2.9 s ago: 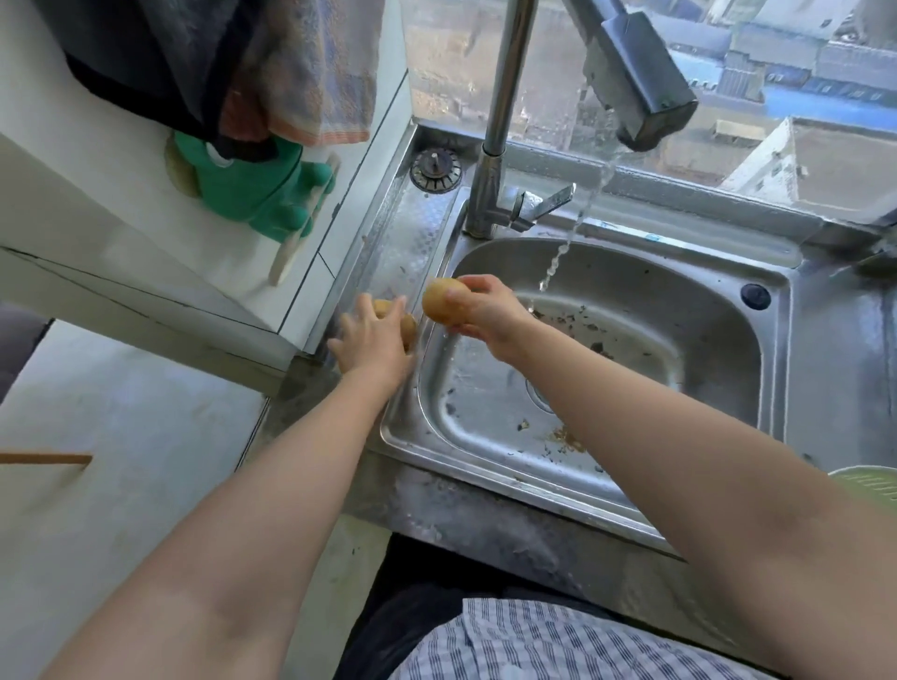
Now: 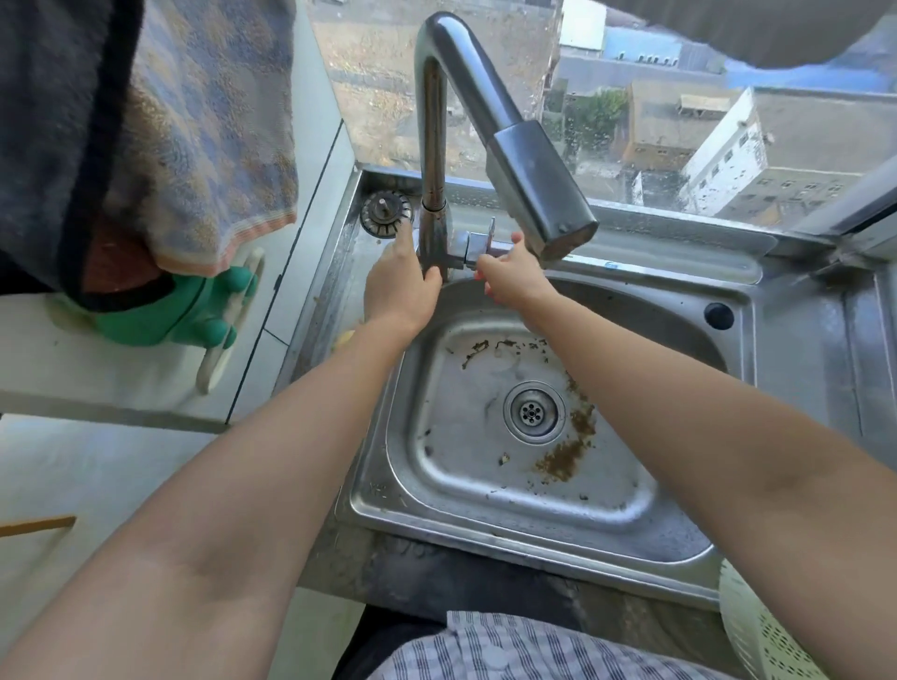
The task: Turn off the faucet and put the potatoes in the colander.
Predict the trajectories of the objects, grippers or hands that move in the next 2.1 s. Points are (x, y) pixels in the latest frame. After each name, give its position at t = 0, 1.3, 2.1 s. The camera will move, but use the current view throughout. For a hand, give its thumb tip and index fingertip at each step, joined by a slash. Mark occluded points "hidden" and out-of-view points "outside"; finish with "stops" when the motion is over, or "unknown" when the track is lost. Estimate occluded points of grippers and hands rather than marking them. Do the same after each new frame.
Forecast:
yellow-brown potatoes: (345, 339) (428, 384) outside
pale yellow potato: hidden (476, 366) outside
left hand: (431, 268)/(409, 226) (449, 398)/(413, 370) outside/(882, 504)
right hand: (475, 263)/(494, 244) (459, 382)/(481, 352) outside

